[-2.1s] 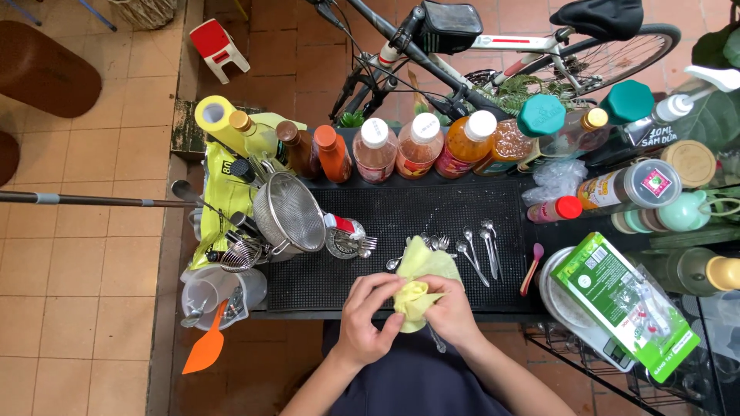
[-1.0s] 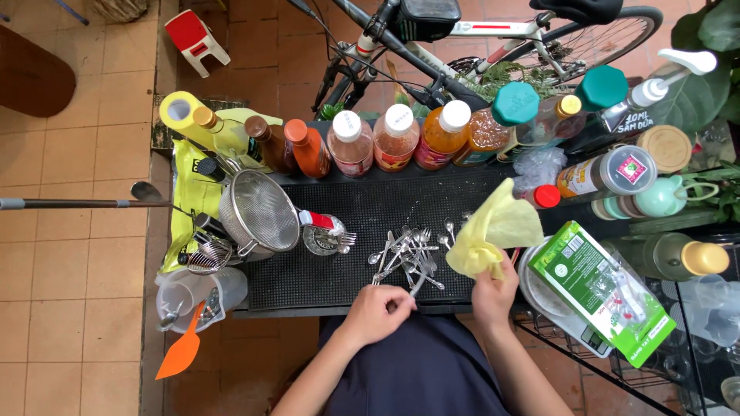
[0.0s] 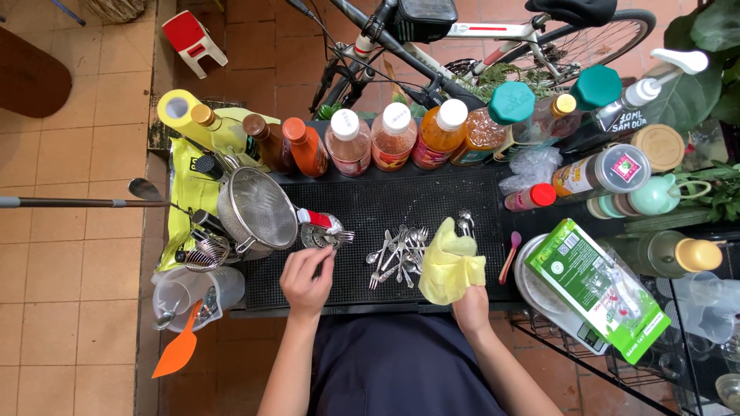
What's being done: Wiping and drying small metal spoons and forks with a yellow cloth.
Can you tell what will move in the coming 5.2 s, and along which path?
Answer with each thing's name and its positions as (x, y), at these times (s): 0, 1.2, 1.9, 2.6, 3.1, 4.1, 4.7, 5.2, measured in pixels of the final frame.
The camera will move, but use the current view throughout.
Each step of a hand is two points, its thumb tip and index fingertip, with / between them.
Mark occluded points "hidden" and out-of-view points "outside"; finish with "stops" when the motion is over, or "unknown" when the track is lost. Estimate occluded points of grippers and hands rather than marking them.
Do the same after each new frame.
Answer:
yellow cloth: (450, 266) (402, 315) (356, 348) (332, 357) (326, 355) (296, 351) (276, 347) (272, 343)
small metal spoon: hidden (388, 327) (324, 329) (295, 336) (296, 349) hidden hidden (269, 369)
left hand: (332, 251)/(331, 246) (368, 305)/(361, 304) (299, 331)/(294, 328) (268, 347)/(265, 337) (264, 375)/(271, 363) (288, 358)/(287, 344) (264, 339)/(274, 325) (253, 341)/(250, 335)
right hand: (460, 272)/(460, 247) (407, 304)/(392, 301) (359, 341)/(344, 333) (335, 355)/(325, 338) (326, 353)/(316, 345) (309, 352)/(315, 321) (287, 364)/(296, 365) (279, 373)/(273, 376)

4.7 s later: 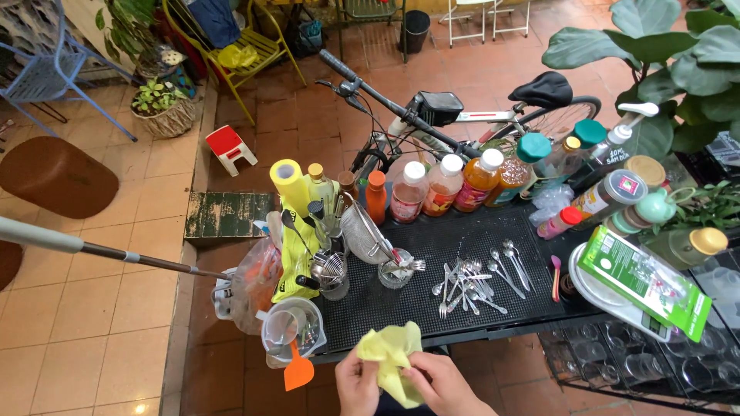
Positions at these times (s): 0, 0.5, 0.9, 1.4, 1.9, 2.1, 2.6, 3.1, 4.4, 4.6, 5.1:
yellow cloth: (391, 358) (392, 349) (399, 340) (419, 317) (445, 293) (457, 290) (470, 271) (469, 265) (475, 253) (467, 251) (491, 259)
small metal spoon: hidden (393, 376) (400, 367) (441, 325) (455, 305) (461, 300) (474, 290) (487, 280) hidden hidden hidden
left hand: (379, 352)/(382, 340) (372, 351)/(370, 344) (373, 343)/(376, 327) (383, 329)/(398, 320) (442, 307)/(441, 296) (447, 297)/(447, 290) (455, 268)/(456, 260) (469, 272)/(458, 256) (462, 248)/(461, 245) (455, 248)/(452, 246) (476, 254)/(476, 255)
right hand: (407, 371)/(415, 372) (404, 377)/(395, 386) (409, 375)/(399, 380) (449, 334)/(443, 325) (466, 313)/(457, 309) (475, 305)/(468, 301) (490, 290)/(478, 292) (495, 276)/(486, 293) (501, 278)/(490, 267) (500, 279)/(493, 268) (507, 279)/(496, 262)

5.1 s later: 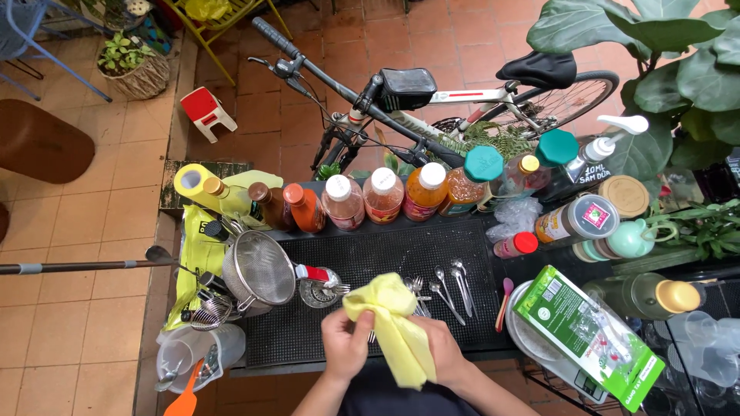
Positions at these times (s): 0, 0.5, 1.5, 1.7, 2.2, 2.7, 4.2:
yellow cloth: (390, 319) (365, 304) (359, 299) (360, 299) (367, 307) (379, 309) (380, 321)
left hand: (371, 313)/(377, 310) (357, 305)/(357, 292) (346, 304)/(347, 294) (348, 306)/(353, 298) (356, 306)/(362, 296) (359, 315)/(367, 311) (366, 317)/(372, 314)
right hand: (395, 351)/(391, 326) (398, 340)/(396, 337) (398, 337)/(398, 339) (399, 337)/(400, 340) (396, 344)/(395, 336) (392, 344)/(392, 332) (398, 340)/(396, 340)

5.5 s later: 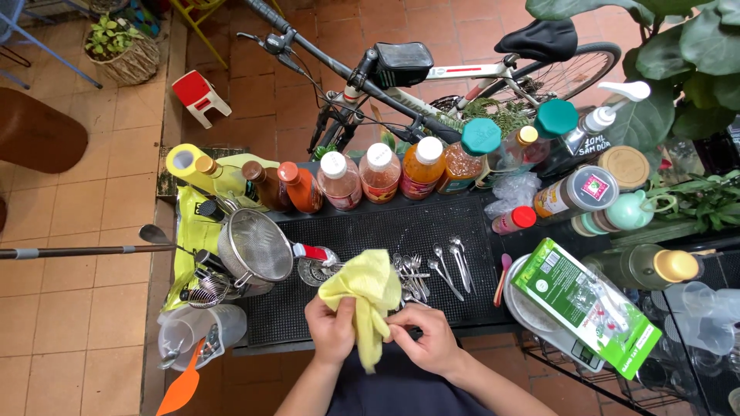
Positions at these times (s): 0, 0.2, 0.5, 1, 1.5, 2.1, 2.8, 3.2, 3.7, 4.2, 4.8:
yellow cloth: (365, 296) (371, 304) (371, 302) (393, 308) (387, 307) (360, 303) (328, 316) (319, 334) (292, 338) (299, 313) (317, 283)
small metal spoon: hidden hidden (376, 314) (376, 297) (374, 303) (383, 330) (336, 293) (335, 320) hidden hidden (342, 320)
left hand: (350, 297)/(356, 291) (353, 304)/(358, 297) (366, 311)/(366, 298) (383, 311)/(385, 305) (375, 316)/(378, 309) (350, 307)/(352, 299) (318, 315)/(322, 306) (316, 338)/(303, 342) (295, 339)/(293, 337) (286, 324)/(295, 320) (309, 293)/(309, 281)
right hand: (393, 327)/(390, 326) (396, 324)/(388, 329) (393, 329)/(385, 329) (408, 318)/(394, 312) (401, 325)/(388, 318) (391, 336)/(394, 338) (362, 304)/(354, 272) (365, 301)/(360, 294) (308, 329)/(298, 318) (317, 341)/(315, 335) (353, 331)/(357, 326)

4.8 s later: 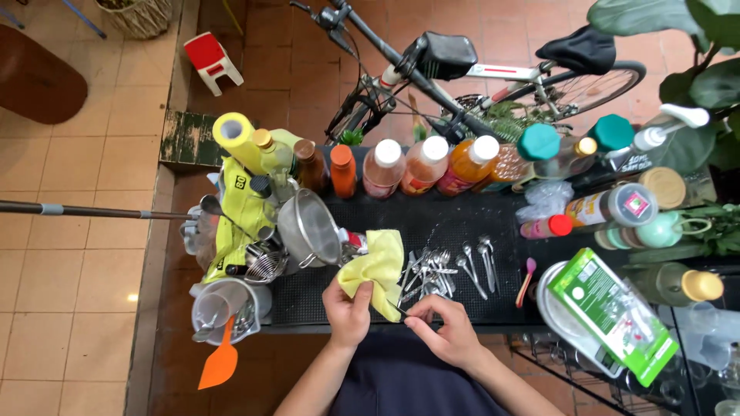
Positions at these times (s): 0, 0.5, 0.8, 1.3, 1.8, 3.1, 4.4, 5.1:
yellow cloth: (376, 270) (427, 274) (422, 262) (419, 264) (425, 262) (435, 321) (397, 283) (400, 276)
small metal spoon: (400, 310) (422, 299) (435, 293) (434, 291) hidden (444, 302) hidden hidden
left hand: (369, 280)/(367, 268) (421, 282)/(420, 269) (414, 281)/(413, 264) (414, 284)/(410, 265) (419, 281)/(420, 275) (441, 323)/(439, 315) (377, 283)/(393, 275) (381, 279)/(395, 271)
right hand: (410, 321)/(414, 317) (446, 293)/(437, 307) (442, 298)/(441, 312) (443, 295)/(435, 311) (447, 290)/(436, 305) (454, 304)/(449, 290) (417, 306)/(416, 296) (418, 315)/(418, 315)

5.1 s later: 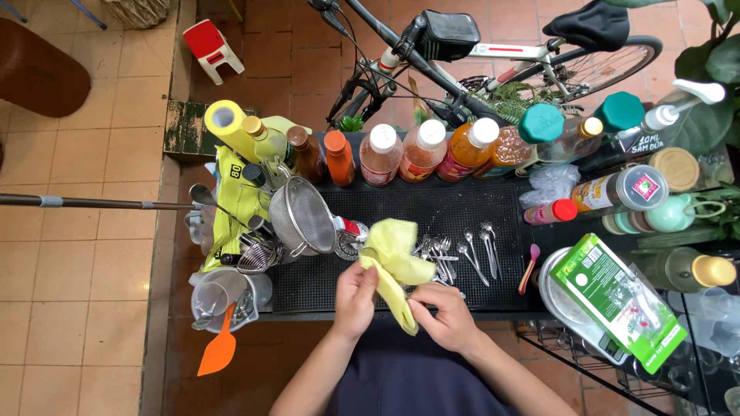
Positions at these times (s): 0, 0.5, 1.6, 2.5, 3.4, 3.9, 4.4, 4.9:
yellow cloth: (393, 266) (378, 264) (394, 271) (391, 268) (357, 286) (354, 288) (366, 280) (361, 252)
small metal spoon: hidden (406, 293) (405, 300) (383, 282) (368, 276) (378, 279) (376, 282) (374, 284)
left hand: (374, 268)/(389, 260) (372, 269)/(369, 255) (381, 276)/(382, 261) (373, 278)/(378, 279) (351, 293)/(346, 293) (350, 297)/(342, 294) (363, 289)/(363, 280) (351, 263)/(348, 245)
right hand: (411, 304)/(412, 305) (419, 302)/(417, 309) (418, 306)/(415, 314) (391, 298)/(384, 299) (395, 285)/(395, 267) (405, 268)/(404, 270) (379, 289)/(381, 273) (381, 292)/(378, 291)

